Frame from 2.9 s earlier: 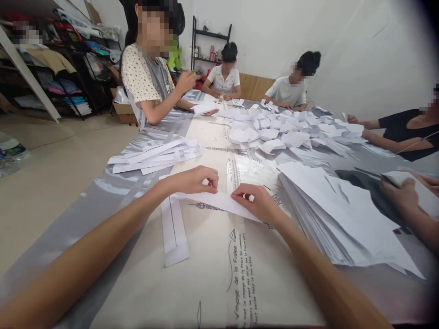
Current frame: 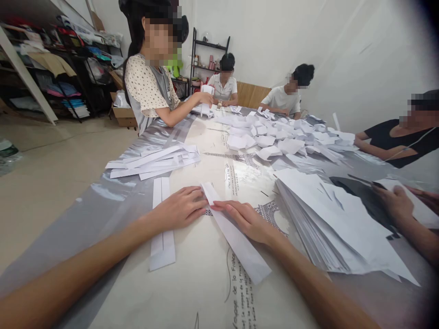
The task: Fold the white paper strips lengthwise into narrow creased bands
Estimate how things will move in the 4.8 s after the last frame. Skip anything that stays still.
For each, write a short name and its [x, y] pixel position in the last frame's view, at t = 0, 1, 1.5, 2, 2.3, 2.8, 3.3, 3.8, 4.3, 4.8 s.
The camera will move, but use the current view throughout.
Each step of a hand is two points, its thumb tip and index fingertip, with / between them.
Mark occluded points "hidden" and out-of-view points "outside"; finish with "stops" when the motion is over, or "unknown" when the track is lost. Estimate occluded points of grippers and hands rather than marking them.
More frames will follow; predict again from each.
white paper strip: [230, 226] [227, 227] [226, 228] [227, 228] [227, 229] [227, 228] [214, 215] [211, 208] stops
left hand: [206, 211]/[210, 207] [203, 204]/[208, 201] [203, 204]/[208, 200] [202, 204]/[206, 196] [204, 208]/[209, 196] [207, 210]/[212, 197] [201, 201]/[197, 193] [200, 200]/[195, 189] [203, 202]/[195, 192] [203, 202]/[194, 190]
right hand: [227, 206]/[211, 204] [221, 217]/[208, 207] [218, 221]/[207, 210] [217, 221]/[206, 210] [217, 222]/[206, 209] [217, 219]/[208, 209] [224, 218]/[213, 212] [231, 231]/[218, 216] [221, 237]/[209, 233] [221, 222]/[208, 210]

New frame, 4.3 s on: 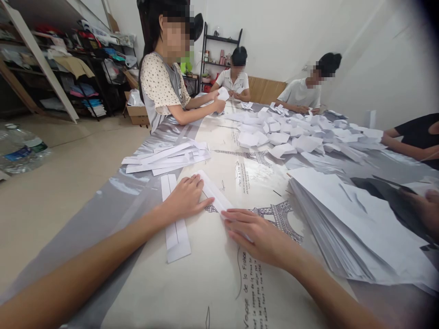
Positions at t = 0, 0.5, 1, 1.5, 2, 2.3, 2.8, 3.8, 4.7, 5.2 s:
white paper strip: [221, 203] [220, 204] [221, 204] [221, 204] [211, 210] stops
right hand: [231, 234]/[220, 229] [232, 219]/[218, 207] [232, 225]/[219, 207] [236, 222]/[221, 206] [226, 250]/[211, 227] [216, 260]/[200, 246] [215, 262]/[206, 255] [216, 259]/[200, 262] [223, 250]/[213, 248] [228, 251]/[221, 260]

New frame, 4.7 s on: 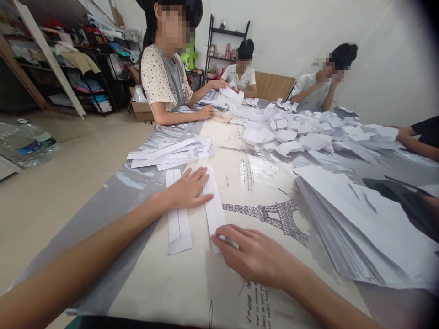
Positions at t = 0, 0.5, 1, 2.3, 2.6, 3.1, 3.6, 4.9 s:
left hand: [213, 196]/[210, 178] [213, 196]/[209, 179] [213, 196]/[210, 178] [222, 220]/[212, 189] [221, 223]/[214, 187] [220, 213]/[213, 188] [218, 209]/[212, 183] [212, 186]/[206, 181]
right hand: [227, 246]/[216, 244] [231, 247]/[224, 255] [230, 258]/[227, 269] [231, 251]/[220, 254] [240, 257]/[225, 266] [235, 255]/[226, 264] [231, 247]/[219, 247] [232, 221]/[229, 213]

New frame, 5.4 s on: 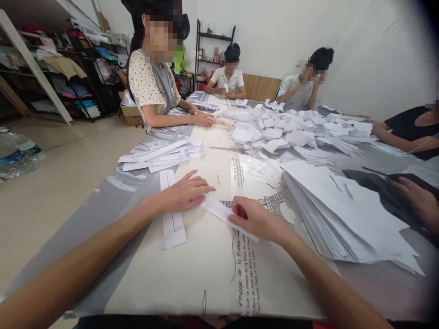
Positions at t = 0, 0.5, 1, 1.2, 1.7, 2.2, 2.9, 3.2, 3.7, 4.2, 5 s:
white paper strip: [225, 213] [224, 212] [220, 203] [220, 200] [221, 201] [218, 201] [219, 213] [218, 213] [219, 213] [219, 214] [215, 210]
left hand: [204, 195]/[215, 193] [204, 195]/[202, 200] [208, 199]/[206, 204] [208, 198]/[206, 202] [205, 188]/[197, 193] [206, 187]/[198, 190] [210, 193]/[204, 189] [212, 197]/[204, 184] [212, 196]/[204, 180] [216, 205]/[206, 180] [223, 218]/[213, 194]
right hand: [233, 218]/[241, 218] [232, 217]/[236, 221] [234, 214]/[233, 212] [233, 210]/[234, 216] [237, 209]/[232, 208] [237, 209]/[223, 209] [230, 223]/[226, 230] [227, 227]/[223, 229] [226, 227]/[222, 229] [229, 230]/[214, 219] [232, 230]/[225, 220]

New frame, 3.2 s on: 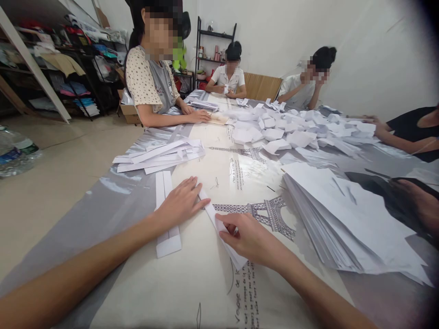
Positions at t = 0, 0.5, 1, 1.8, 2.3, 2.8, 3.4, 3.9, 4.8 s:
white paper strip: [216, 218] [217, 218] [217, 219] [213, 215] [213, 215] [209, 209] stops
left hand: [209, 200]/[202, 187] [210, 200]/[202, 183] [214, 209]/[203, 182] [221, 223]/[211, 197] [226, 234]/[212, 198] [213, 227]/[211, 192] [214, 227]/[210, 191] [213, 218]/[210, 192] [207, 200]/[203, 171]
right hand: [225, 233]/[220, 236] [224, 233]/[219, 236] [227, 237]/[211, 224] [230, 237]/[223, 226] [229, 236]/[226, 230] [229, 245]/[209, 255] [265, 273]/[213, 252] [252, 298]/[213, 271] [247, 293]/[215, 267]

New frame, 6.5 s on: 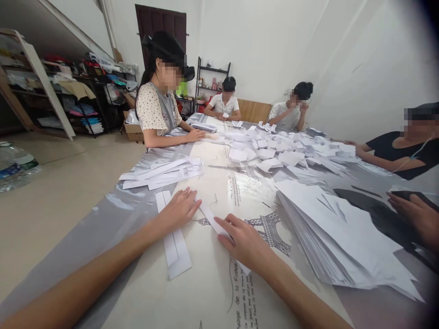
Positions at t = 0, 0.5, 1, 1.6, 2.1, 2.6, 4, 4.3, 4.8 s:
white paper strip: [218, 227] [231, 224] [227, 223] [222, 218] [215, 223] [214, 222] [206, 212] [207, 210] [203, 202]
white paper strip with center seam: [171, 234] [182, 228] [207, 224] stops
left hand: [200, 203]/[202, 196] [193, 208]/[190, 213] [206, 207]/[209, 198] [222, 213]/[225, 224] [222, 215]/[219, 226] [217, 208]/[215, 214] [188, 180]/[189, 183] [177, 174]/[179, 177] [172, 170]/[173, 175]
right hand: [224, 234]/[216, 228] [236, 224]/[232, 232] [232, 222]/[223, 212] [228, 213]/[228, 215] [223, 216]/[231, 231] [220, 217]/[223, 228] [225, 217]/[226, 228] [230, 213]/[229, 222] [234, 206]/[235, 217]

